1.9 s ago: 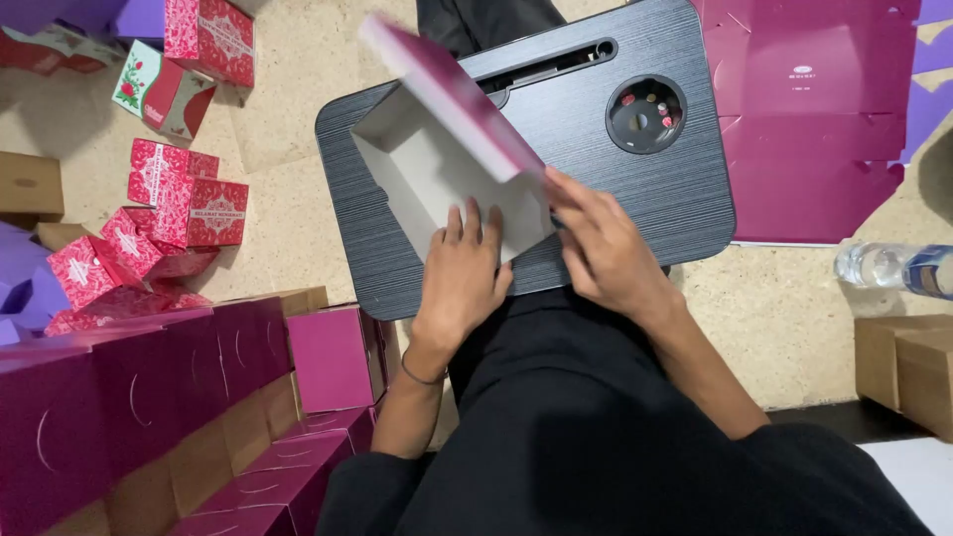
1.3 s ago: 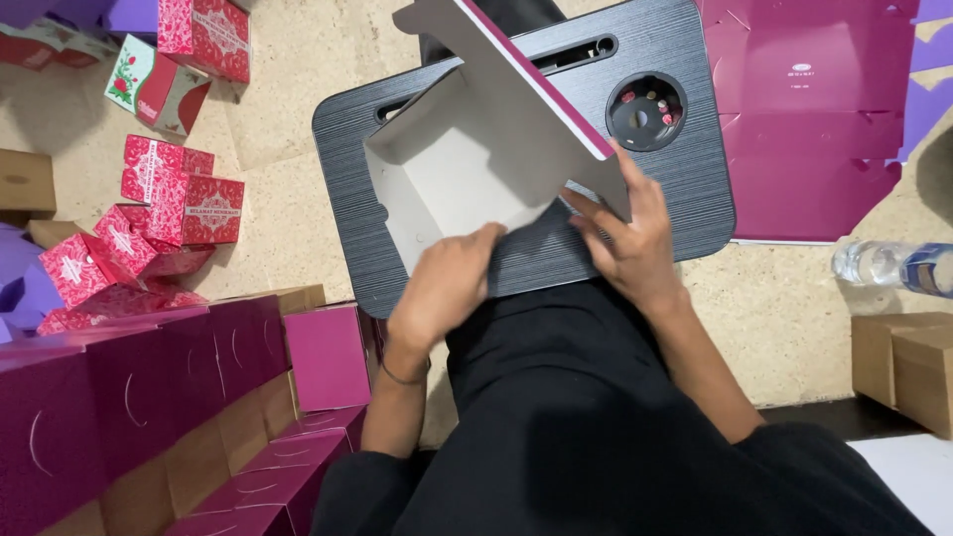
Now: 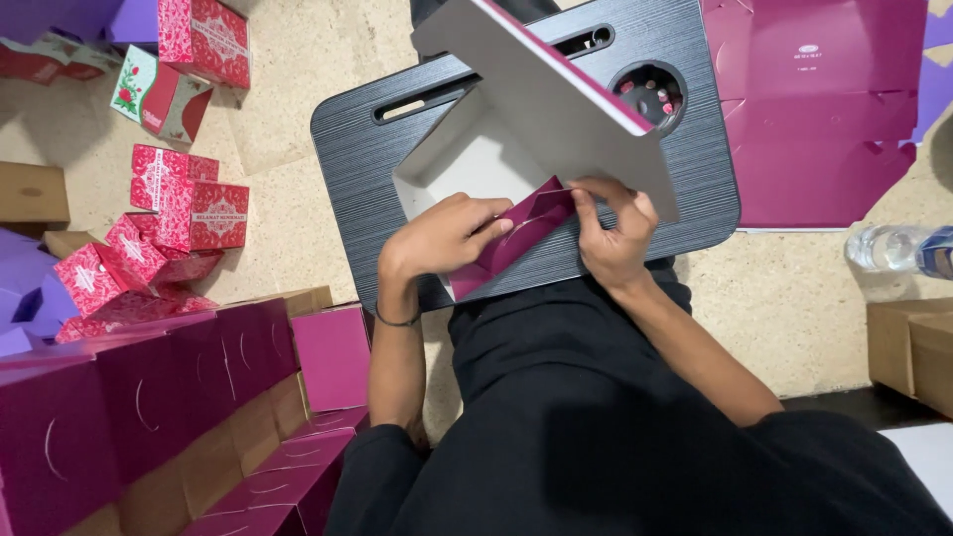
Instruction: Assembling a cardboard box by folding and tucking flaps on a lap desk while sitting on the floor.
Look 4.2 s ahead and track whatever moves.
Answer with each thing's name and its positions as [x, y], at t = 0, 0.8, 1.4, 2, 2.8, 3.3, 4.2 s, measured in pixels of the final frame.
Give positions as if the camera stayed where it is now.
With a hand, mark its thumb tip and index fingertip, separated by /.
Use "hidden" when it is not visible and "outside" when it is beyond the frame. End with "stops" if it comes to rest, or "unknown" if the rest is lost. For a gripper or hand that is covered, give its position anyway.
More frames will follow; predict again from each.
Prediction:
magenta cardboard box: [514, 171] [470, 195] [525, 172] [517, 180] [518, 176] [541, 156] [513, 192]
left hand: [504, 223]/[512, 236] [490, 249]/[492, 247] [464, 238]/[457, 233] [484, 239]/[474, 232] [533, 275]/[515, 246] [442, 209]/[437, 175] [459, 223]/[423, 203]
right hand: [576, 185]/[570, 188] [547, 200]/[540, 186] [573, 217]/[591, 228] [567, 226]/[582, 235] [553, 232]/[557, 229] [618, 167]/[627, 172] [587, 185]/[610, 154]

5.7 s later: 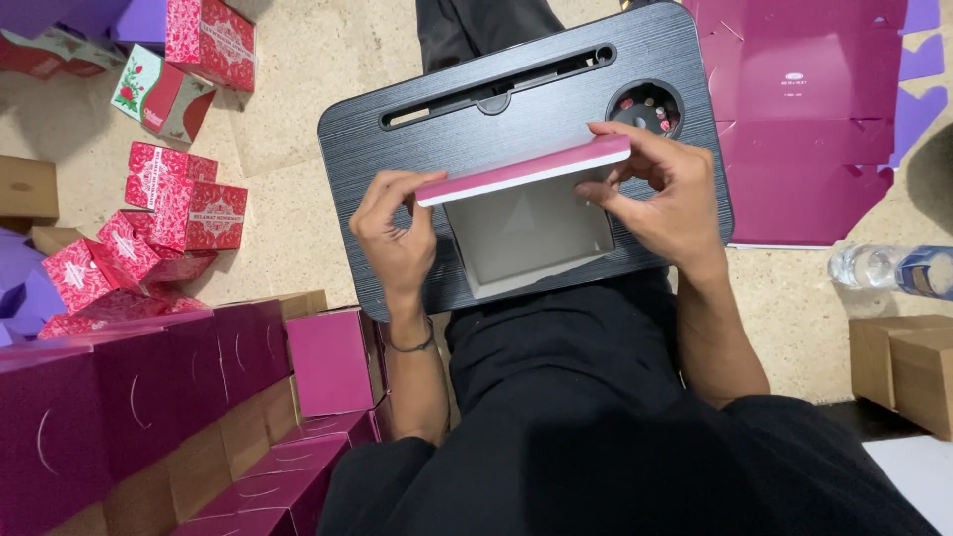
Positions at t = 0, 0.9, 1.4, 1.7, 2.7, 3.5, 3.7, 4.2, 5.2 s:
magenta cardboard box: [524, 213] [524, 216] [523, 204] [522, 202] [543, 248] [557, 275] [557, 281] [526, 245] [483, 208]
left hand: [430, 178]/[442, 169] [463, 317]/[466, 235] [477, 276]/[474, 259] [482, 280]/[476, 260] [461, 251]/[447, 192] [501, 225]/[511, 224] [481, 228]/[509, 222] [432, 212]/[462, 202] [448, 262]/[477, 236]
right hand: [579, 188]/[594, 129] [613, 274]/[592, 193] [592, 245]/[596, 215] [595, 238]/[595, 218] [592, 251]/[623, 162] [587, 212]/[589, 210] [600, 210]/[586, 213] [634, 221]/[607, 163] [570, 206]/[557, 154]

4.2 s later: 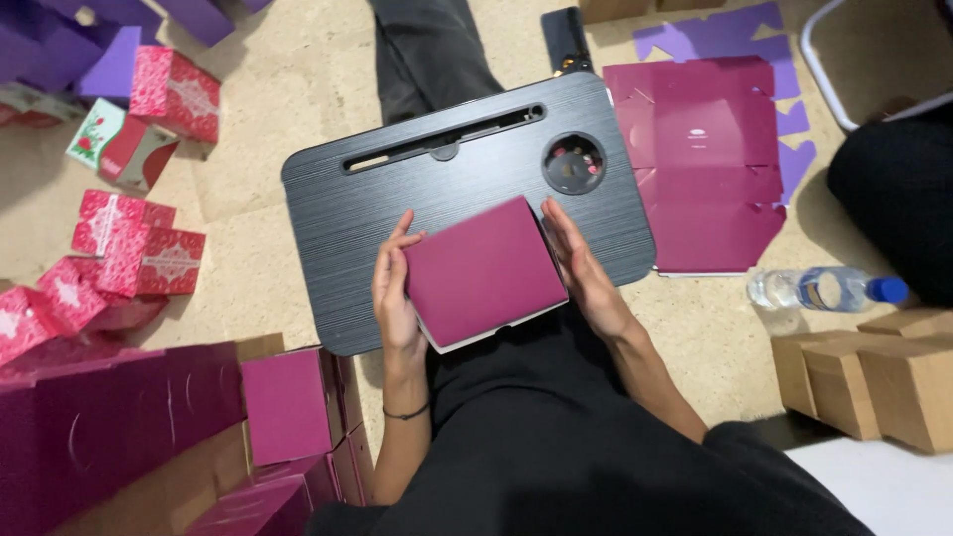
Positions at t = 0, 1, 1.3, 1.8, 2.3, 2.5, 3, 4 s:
magenta cardboard box: [482, 274] [452, 240] [263, 375] [260, 422] [281, 416] [278, 417] [276, 416] [296, 396]
left hand: [396, 248]/[424, 239] [412, 299]/[439, 274] [510, 330]/[523, 295] [502, 366]/[515, 334] [489, 379]/[505, 342] [454, 425]/[473, 386] [474, 396]/[495, 351] [501, 342]/[522, 300]
right hand: [574, 250]/[550, 203] [519, 239]/[506, 196] [295, 319]/[276, 293] [234, 387]/[248, 368] [271, 375]/[276, 364] [271, 376]/[276, 366] [291, 373]/[302, 370] [644, 180]/[635, 167]

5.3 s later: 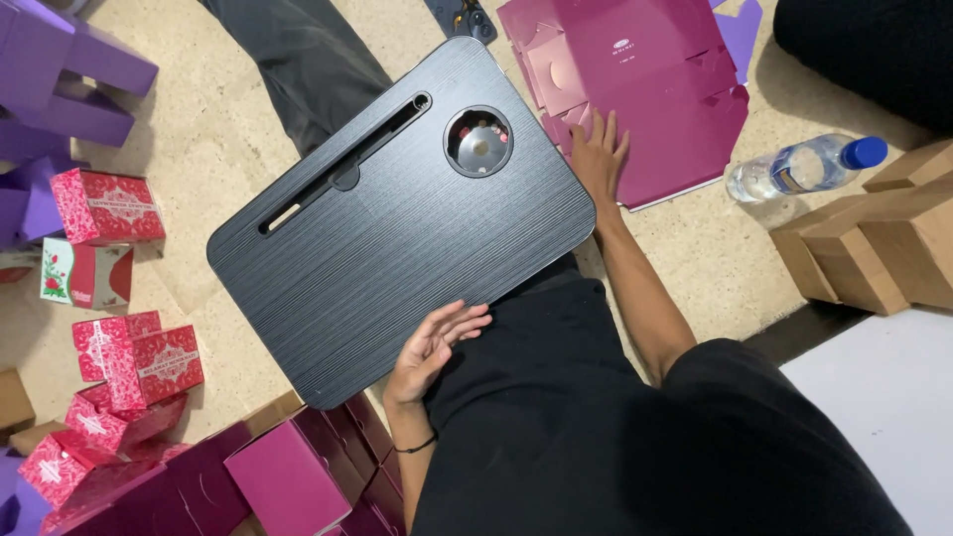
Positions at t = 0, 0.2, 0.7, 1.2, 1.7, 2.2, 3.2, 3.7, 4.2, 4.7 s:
flat magenta box blank: [631, 82] [631, 82] [631, 82] [630, 82] [645, 39] [675, 29] [367, 228] [326, 290] [300, 296] [309, 292]
left hand: [449, 351]/[460, 300] [450, 352]/[463, 302] [454, 350]/[464, 300] [453, 352]/[465, 301] [451, 348]/[467, 306] [428, 340]/[472, 299] [304, 340]/[277, 324] [246, 390]/[214, 386] [398, 315]/[413, 294] [441, 281]/[428, 287]
right hand: [577, 141]/[570, 124] [564, 146]/[580, 128] [565, 144]/[584, 113] [566, 137]/[586, 107] [647, 67]/[647, 81] [751, 113]/[762, 126] [458, 364]/[434, 339] [504, 258]/[465, 251] [481, 285]/[465, 282] [451, 260]/[464, 237]

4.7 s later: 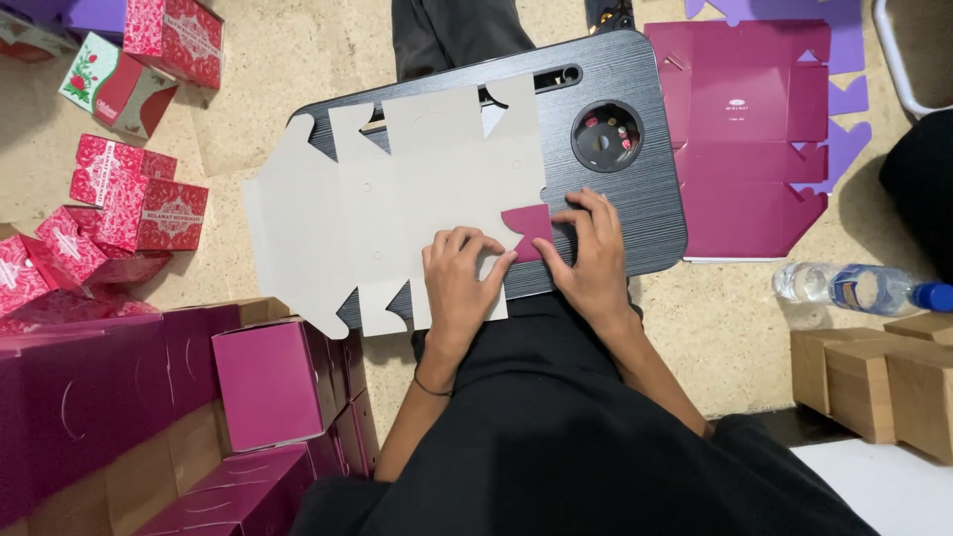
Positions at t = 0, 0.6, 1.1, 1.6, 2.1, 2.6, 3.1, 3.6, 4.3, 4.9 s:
flat magenta box blank: [405, 211] [406, 208] [393, 203] [400, 198] [453, 191] [453, 192] [456, 189] [504, 171] [515, 163] [517, 155]
left hand: [514, 254]/[499, 256] [513, 253]/[502, 255] [503, 244]/[492, 242] [449, 317]/[464, 258] [502, 277]/[501, 243] [499, 246]/[499, 236] [462, 267]/[495, 237] [520, 248]/[515, 215] [487, 316]/[492, 262] [485, 240]/[471, 229]
right hand: [532, 239]/[556, 223] [534, 250]/[553, 213] [549, 244]/[550, 217] [544, 255]/[542, 252] [576, 232]/[566, 230] [521, 254]/[529, 206] [521, 255]/[523, 206] [598, 227]/[570, 205] [529, 229]/[587, 189] [535, 222]/[528, 218]

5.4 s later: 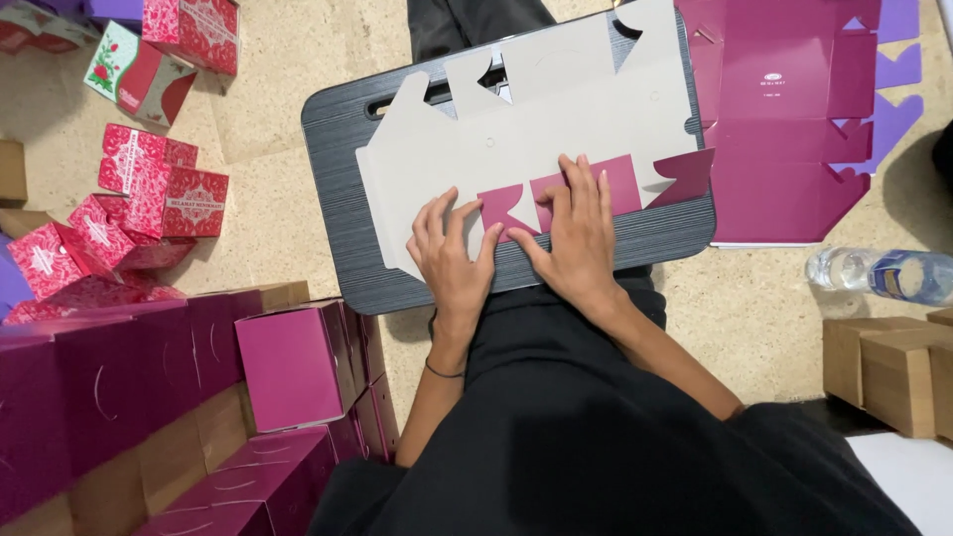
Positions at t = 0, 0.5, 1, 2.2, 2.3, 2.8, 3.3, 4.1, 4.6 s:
flat magenta box blank: [532, 134] [562, 126] [577, 120] [571, 127] [568, 127] [570, 125] [570, 123] [576, 127] [579, 127]
left hand: [502, 225]/[480, 206] [476, 238]/[487, 222] [495, 303]/[501, 246] [491, 231]/[410, 198] [475, 232]/[401, 201] [447, 237]/[416, 199] [441, 247]/[434, 196] [473, 269]/[435, 226] [468, 259]/[446, 233]
right hand: [508, 231]/[541, 203] [551, 213]/[559, 203] [562, 216]/[547, 208] [501, 233]/[536, 220] [502, 233]/[534, 221] [500, 230]/[526, 220] [479, 215]/[450, 174] [391, 150]/[394, 109] [393, 123]/[400, 97]

